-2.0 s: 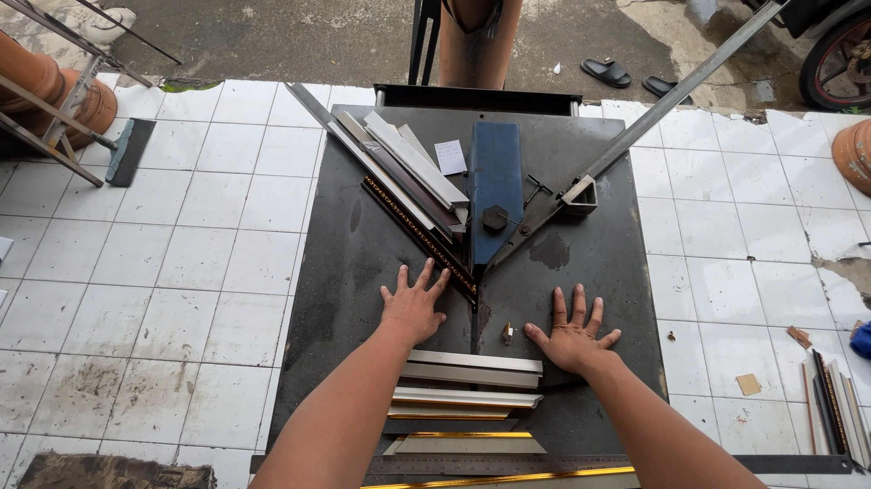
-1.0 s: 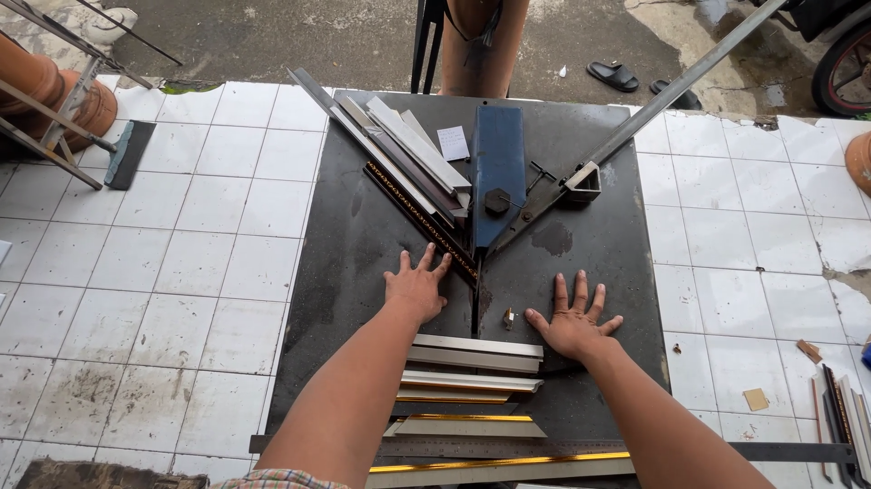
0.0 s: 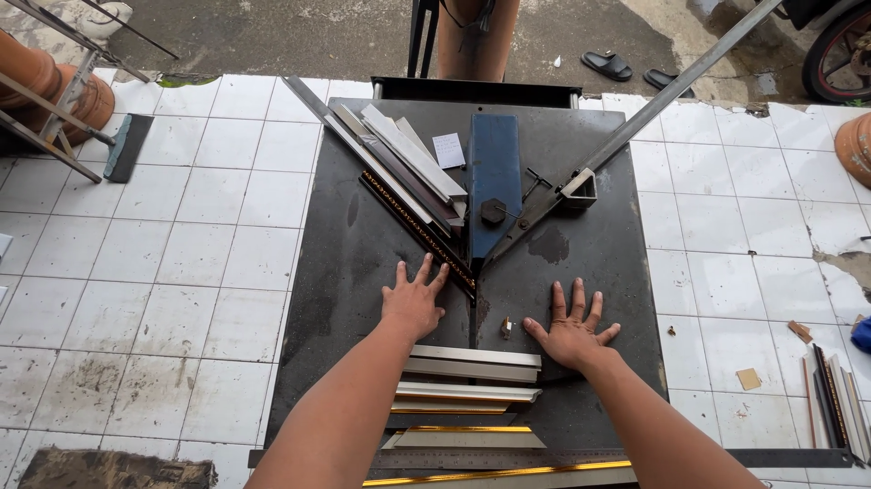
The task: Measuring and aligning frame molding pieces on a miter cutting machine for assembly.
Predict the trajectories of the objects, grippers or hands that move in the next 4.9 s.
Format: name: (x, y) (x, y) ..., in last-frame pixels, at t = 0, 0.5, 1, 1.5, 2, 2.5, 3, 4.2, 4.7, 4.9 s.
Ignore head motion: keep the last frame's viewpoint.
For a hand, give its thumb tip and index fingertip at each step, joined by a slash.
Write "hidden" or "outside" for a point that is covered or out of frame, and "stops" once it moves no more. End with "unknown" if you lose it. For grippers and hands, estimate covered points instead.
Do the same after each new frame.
black and gold frame molding piece: (418, 234) (418, 234) (418, 234) (420, 220) (421, 207) (419, 226) (376, 288) (497, 307) (519, 283) (501, 269)
left hand: (440, 312)/(444, 268) (441, 312)/(445, 268) (440, 312)/(444, 266) (434, 291)/(445, 253) (436, 282)/(446, 242) (436, 303)/(443, 260) (438, 303)/(441, 281) (466, 340)/(452, 333) (448, 299)/(442, 287) (419, 297)/(398, 258)
right hand: (528, 318)/(557, 285) (529, 319)/(558, 286) (529, 319)/(557, 286) (528, 304)/(557, 272) (528, 292)/(557, 260) (528, 310)/(557, 279) (507, 318)/(508, 319) (603, 284)/(581, 280) (530, 273)/(529, 283) (529, 261)/(546, 255)

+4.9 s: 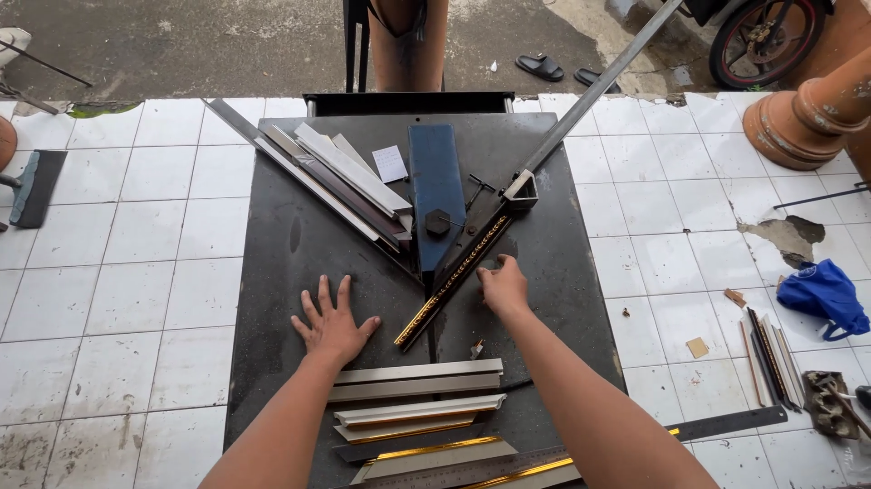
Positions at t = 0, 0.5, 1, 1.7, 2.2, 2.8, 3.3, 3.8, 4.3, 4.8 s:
black and gold frame molding piece: (455, 281) (450, 275) (456, 269) (460, 232) (467, 237) (477, 263) (483, 334) (395, 412) (407, 403) (407, 403)
short black and gold molding offcut: hidden hidden hidden (398, 290) (398, 290) (401, 335) (306, 446) (348, 468) (526, 411) (694, 319)
left hand: (375, 321)/(349, 283) (375, 316)/(342, 279) (376, 316)/(342, 280) (375, 281)/(342, 247) (376, 299)/(343, 264) (404, 344)/(398, 336) (327, 434)/(319, 424) (366, 441)/(363, 428) (478, 388)/(481, 395) (511, 368)/(525, 390)
right hand: (481, 271)/(497, 263) (455, 301)/(468, 266) (450, 288)/(476, 251) (446, 257)/(474, 219) (448, 272)/(475, 235) (483, 287)/(487, 259) (515, 324)/(510, 318) (432, 412)/(424, 392) (499, 390)/(493, 389) (653, 321)/(639, 319)

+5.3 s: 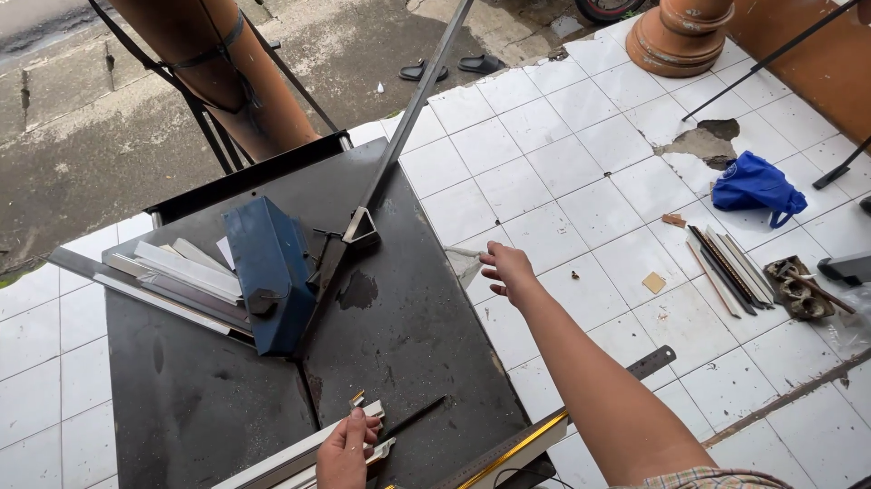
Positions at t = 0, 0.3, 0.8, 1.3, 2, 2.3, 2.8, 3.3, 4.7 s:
black and gold frame molding piece: (297, 450) (297, 450) (297, 450) (297, 450) (297, 450) (297, 450) (297, 448) (250, 394) (238, 350)
small gold and white molding scrap: (358, 398) (358, 398) (416, 379) (477, 358) (476, 264) hidden hidden hidden hidden
left hand: (357, 409)/(373, 438) (309, 423)/(365, 422) outside/(300, 479) (252, 479)/(306, 468) (330, 422)/(369, 427) (302, 438)/(349, 460) outside/(294, 482) (235, 481)/(275, 473) (290, 412)/(264, 363)
right hand: (493, 244)/(486, 253) (432, 297)/(429, 295) (382, 397)/(355, 407) (482, 349)/(468, 345) (487, 262)/(481, 255) (423, 341)/(421, 331) (378, 405)/(368, 396) (330, 374)/(339, 372) (377, 347)/(389, 310)

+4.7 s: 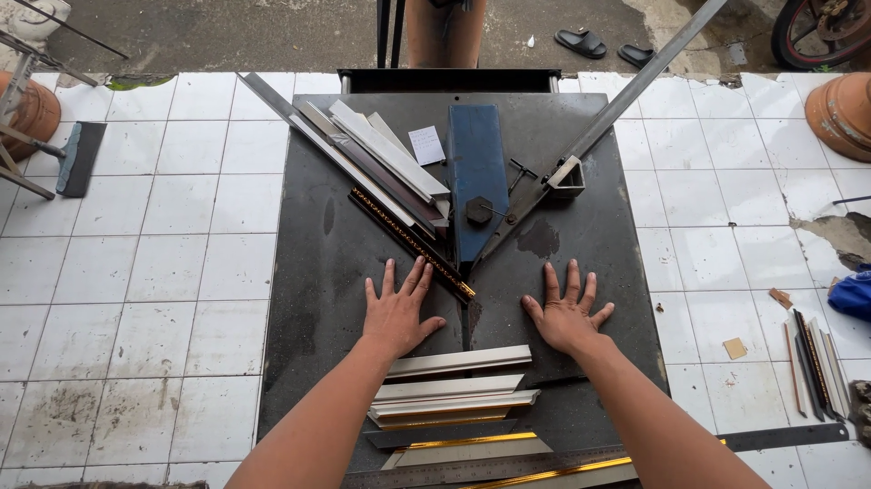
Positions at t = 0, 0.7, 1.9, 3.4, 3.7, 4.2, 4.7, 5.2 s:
black and gold frame molding piece: (412, 243) (407, 211) (392, 296) (586, 294) (508, 287) (504, 273) (498, 254) (500, 251)
left hand: (443, 322)/(429, 266) (440, 287)/(429, 234) (425, 329)/(425, 303) (572, 319)/(563, 324) (455, 347)/(450, 344) (408, 326)/(392, 281) (418, 321)/(388, 273) (414, 323)/(390, 275)
right hand: (528, 297)/(548, 266) (525, 263)/(546, 235) (546, 313)/(548, 306) (617, 262)/(615, 275) (564, 237)/(560, 250) (505, 298)/(520, 267) (490, 281)/(508, 248) (494, 268)/(521, 233)

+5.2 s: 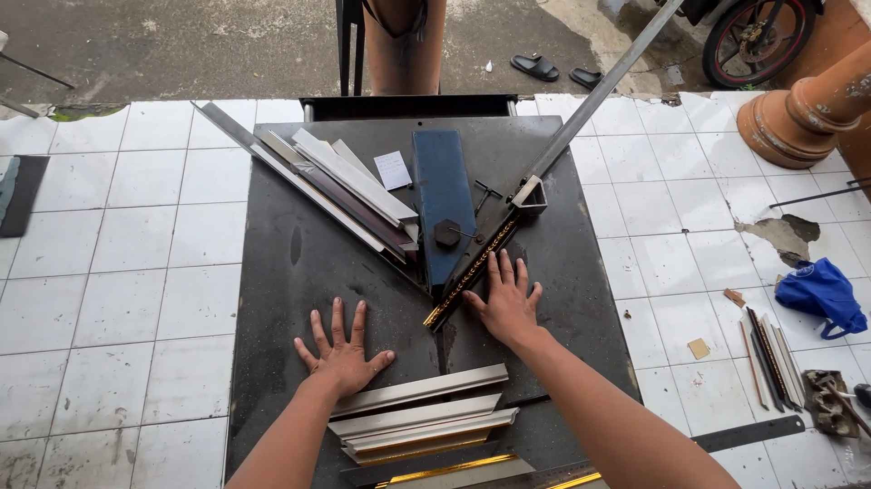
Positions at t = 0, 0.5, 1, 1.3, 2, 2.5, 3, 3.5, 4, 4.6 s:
black and gold frame molding piece: (472, 273) (472, 251) (477, 252) (478, 268) (491, 322) (408, 427) (422, 423) stops
short black and gold molding offcut: hidden (433, 345) (433, 345) (433, 345) (375, 391) (384, 453) (509, 411) (659, 317) hidden hidden
left hand: (390, 351)/(362, 304) (391, 326)/(362, 281) (393, 335)/(363, 289) (391, 352)/(365, 305) (386, 400)/(376, 393) (385, 464)/(382, 457) (514, 395)/(513, 414) (529, 380)/(535, 385) (548, 317)/(574, 316) (612, 387)/(582, 310)
right hand: (467, 290)/(491, 254) (463, 270)/(490, 232) (464, 276)/(492, 239) (466, 292)/(493, 254) (528, 331)/(526, 314) (449, 419)/(440, 404) (555, 377)/(541, 370) (676, 312)/(664, 311) (655, 280)/(622, 261) (596, 289)/(537, 285)

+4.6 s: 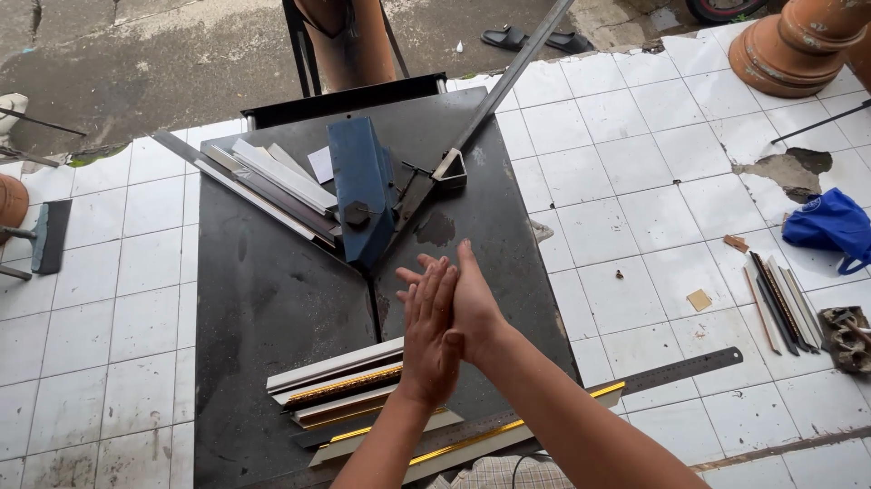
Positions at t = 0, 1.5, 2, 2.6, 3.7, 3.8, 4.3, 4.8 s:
black and gold frame molding piece: (343, 363) (310, 271) (310, 260) (309, 260) (304, 254) (304, 253) (305, 251) (302, 227)
left hand: (459, 327)/(451, 265) (351, 329)/(338, 296) (340, 316)/(321, 270) (338, 318)/(320, 269) (334, 311)/(320, 267) (334, 312)/(320, 267) (334, 307)/(320, 264) (333, 284)/(320, 240)
right hand: (465, 244)/(433, 250) (416, 291)/(430, 257) (419, 292)/(434, 259) (420, 293)/(435, 258) (418, 291)/(433, 255) (416, 291)/(433, 254) (417, 288)/(433, 251) (411, 263)/(427, 229)

